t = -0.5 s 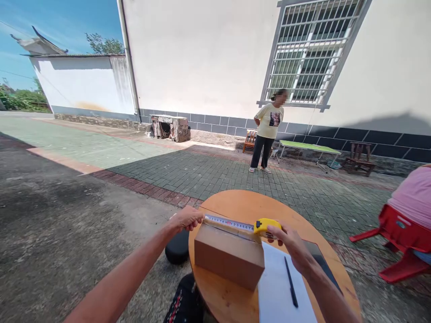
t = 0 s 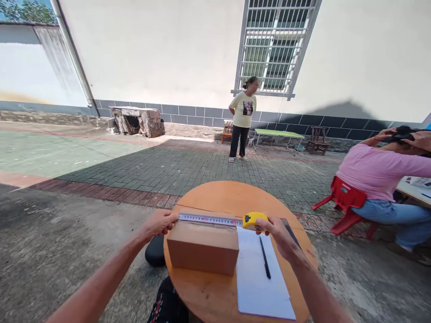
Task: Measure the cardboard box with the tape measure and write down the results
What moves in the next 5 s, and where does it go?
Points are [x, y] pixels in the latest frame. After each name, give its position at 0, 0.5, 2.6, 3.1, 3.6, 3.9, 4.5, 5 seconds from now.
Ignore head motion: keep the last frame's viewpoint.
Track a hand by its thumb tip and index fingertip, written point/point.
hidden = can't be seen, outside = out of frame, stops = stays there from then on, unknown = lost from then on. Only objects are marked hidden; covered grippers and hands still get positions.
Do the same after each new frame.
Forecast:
brown cardboard box: [203, 245] [203, 245] [204, 240] [207, 218] [201, 228] stops
yellow tape measure: [255, 220] [258, 222] hidden hidden [223, 290] [202, 257] [201, 261] [208, 288]
left hand: [182, 215]/[172, 223] [183, 215]/[173, 223] [215, 245]/[218, 233] [218, 203]/[217, 197] [194, 205]/[197, 202] [191, 210]/[194, 204] [192, 211]/[195, 205] [188, 205]/[192, 198]

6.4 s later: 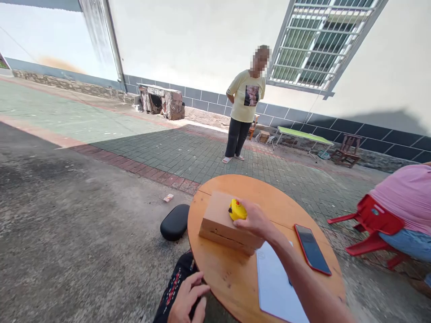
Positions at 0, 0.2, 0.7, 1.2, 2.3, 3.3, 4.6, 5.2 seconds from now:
yellow tape measure: [237, 211] [236, 198] stops
black pen: [288, 265] [288, 265] [288, 264] [288, 263] outside [306, 258] [301, 256] [300, 257]
left hand: [201, 297]/[210, 289] [204, 291]/[212, 285] [234, 239]/[238, 234] [241, 262]/[245, 259] [259, 286]/[265, 285] [282, 274]/[289, 276] [283, 274]/[286, 271] [283, 274]/[286, 270]
right hand: [237, 222]/[233, 201] [244, 219]/[242, 203] [264, 218]/[257, 212] [301, 277]/[286, 270] [356, 311]/[344, 312] [291, 247]/[288, 250] [288, 247]/[286, 250] [287, 247]/[285, 250]

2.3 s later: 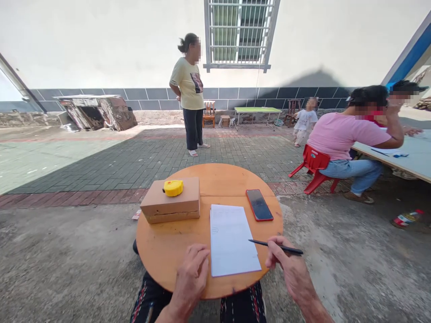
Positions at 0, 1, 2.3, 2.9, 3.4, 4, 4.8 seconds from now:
black pen: [276, 247] [247, 211] [242, 211] stops
left hand: [204, 258]/[211, 254] [231, 238]/[237, 236] [233, 237]/[236, 233] stops
right hand: [271, 240]/[267, 244] [237, 211]/[236, 215] stops

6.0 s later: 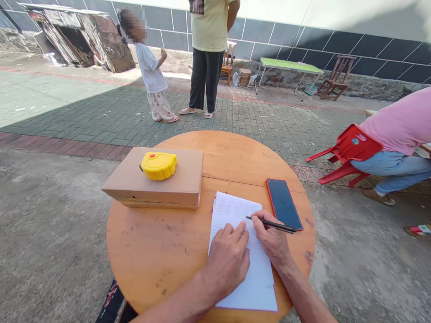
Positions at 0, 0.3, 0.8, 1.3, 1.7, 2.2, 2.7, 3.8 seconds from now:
black pen: [271, 224] [270, 224] [271, 225] [273, 225] [272, 224] [273, 224] [275, 224] [282, 223]
right hand: [254, 216]/[252, 221] [254, 216]/[251, 221] [253, 217]/[251, 221] [256, 216]/[253, 221] [256, 216]/[253, 221] [256, 216]/[254, 221] [258, 215]/[255, 220] [265, 212]/[263, 217]

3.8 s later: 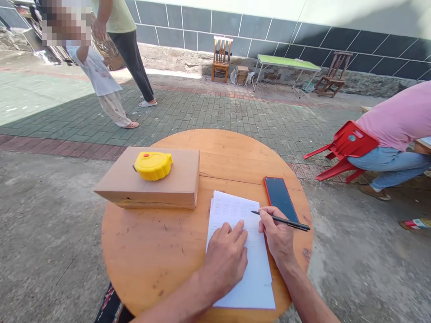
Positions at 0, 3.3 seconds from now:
yellow tape measure: [153, 165] [164, 156]
left hand: [241, 248]/[247, 239] [77, 300]/[87, 274]
right hand: [262, 210]/[260, 215] [139, 162]/[166, 152]

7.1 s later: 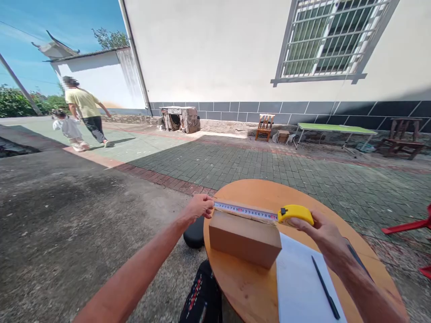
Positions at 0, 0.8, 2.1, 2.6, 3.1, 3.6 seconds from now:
yellow tape measure: [296, 214] [303, 220] [250, 271] [246, 274] stops
left hand: [217, 199]/[215, 204] [223, 205]/[218, 207] [253, 201]/[251, 199] [252, 203]/[249, 202] [251, 206]/[246, 210] [252, 205]/[248, 203]
right hand: [290, 217]/[290, 212] [303, 219]/[298, 217] [239, 274]/[254, 251] [233, 285]/[248, 251] [253, 272]/[240, 250] [255, 267]/[240, 248]

